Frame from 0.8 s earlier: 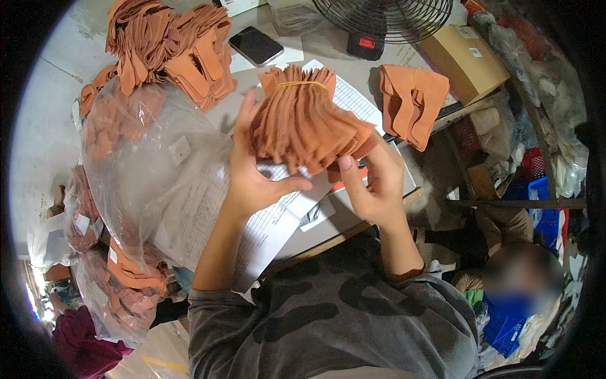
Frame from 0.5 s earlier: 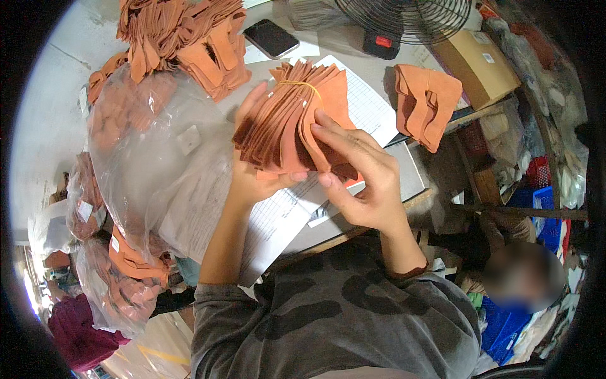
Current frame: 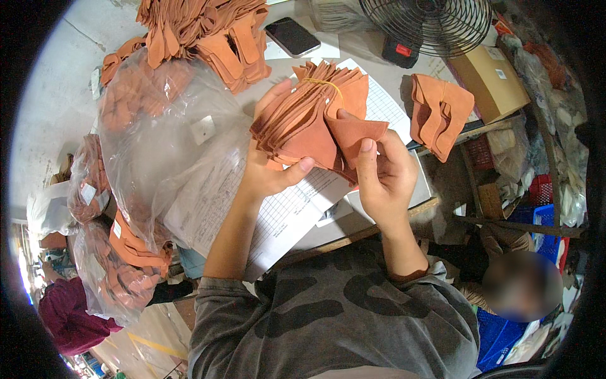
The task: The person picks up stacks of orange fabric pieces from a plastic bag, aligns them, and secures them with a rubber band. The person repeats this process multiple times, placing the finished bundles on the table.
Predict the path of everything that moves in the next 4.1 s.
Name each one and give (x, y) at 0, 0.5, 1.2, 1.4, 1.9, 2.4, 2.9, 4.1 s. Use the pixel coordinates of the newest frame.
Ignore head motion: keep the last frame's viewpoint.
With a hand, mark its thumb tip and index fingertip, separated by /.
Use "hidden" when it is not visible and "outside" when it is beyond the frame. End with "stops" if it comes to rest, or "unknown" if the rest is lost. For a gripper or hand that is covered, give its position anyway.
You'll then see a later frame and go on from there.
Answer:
rubber-banded bundle of orange fabric pieces: (312, 120) (317, 125) (320, 127) (319, 124) (322, 122) (323, 122) (323, 125) (338, 126)
left hand: (315, 159)/(289, 91) (319, 172)/(296, 87) (328, 182)/(297, 92) (329, 185)/(299, 93) (329, 191)/(302, 95) (329, 194)/(304, 94) (332, 197)/(308, 96) (314, 130)/(291, 79)
right hand: (358, 143)/(354, 126) (338, 184)/(333, 133) (326, 190)/(343, 162) (328, 183)/(345, 161) (350, 166)/(339, 132) (353, 177)/(324, 142) (341, 177)/(334, 145) (364, 165)/(375, 148)

